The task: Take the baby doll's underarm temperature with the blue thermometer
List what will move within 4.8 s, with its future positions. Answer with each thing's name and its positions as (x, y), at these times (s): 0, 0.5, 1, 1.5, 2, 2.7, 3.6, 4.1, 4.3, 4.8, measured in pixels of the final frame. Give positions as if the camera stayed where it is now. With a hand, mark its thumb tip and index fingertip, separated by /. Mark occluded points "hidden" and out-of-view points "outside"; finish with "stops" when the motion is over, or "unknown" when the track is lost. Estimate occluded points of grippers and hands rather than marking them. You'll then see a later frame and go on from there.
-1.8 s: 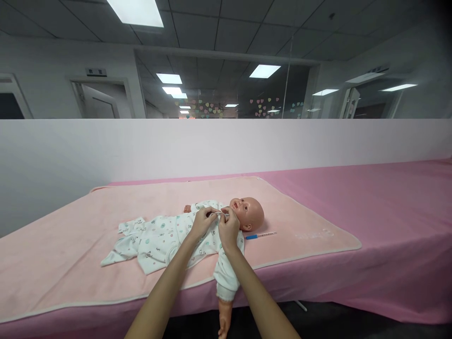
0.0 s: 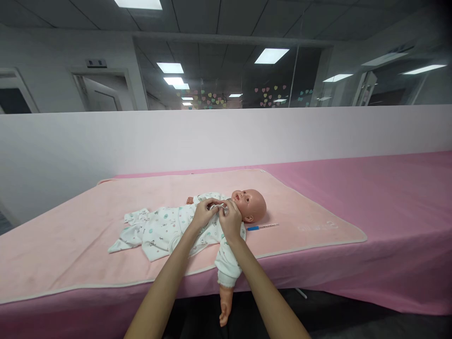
left hand: (218, 208)/(222, 203) (219, 209)/(224, 206) (220, 208)/(222, 203) (221, 208)/(223, 204) (220, 209)/(222, 208) (193, 222)/(203, 214) (202, 220)/(206, 215) stops
right hand: (224, 208)/(219, 204) (226, 208)/(221, 204) (227, 209)/(221, 206) (227, 208)/(221, 207) (226, 208)/(222, 206) (207, 218)/(205, 218) (208, 215)/(203, 216) (214, 215)/(206, 213) stops

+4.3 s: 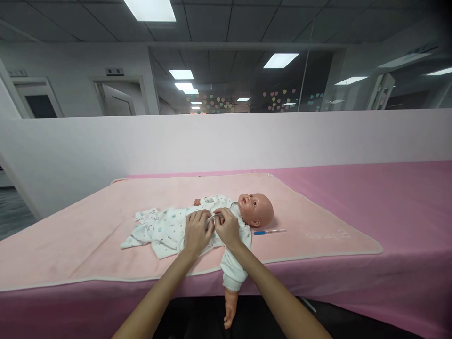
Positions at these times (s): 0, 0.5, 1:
left hand: (212, 221)/(213, 219) (209, 221)/(212, 219) (202, 216)/(203, 225)

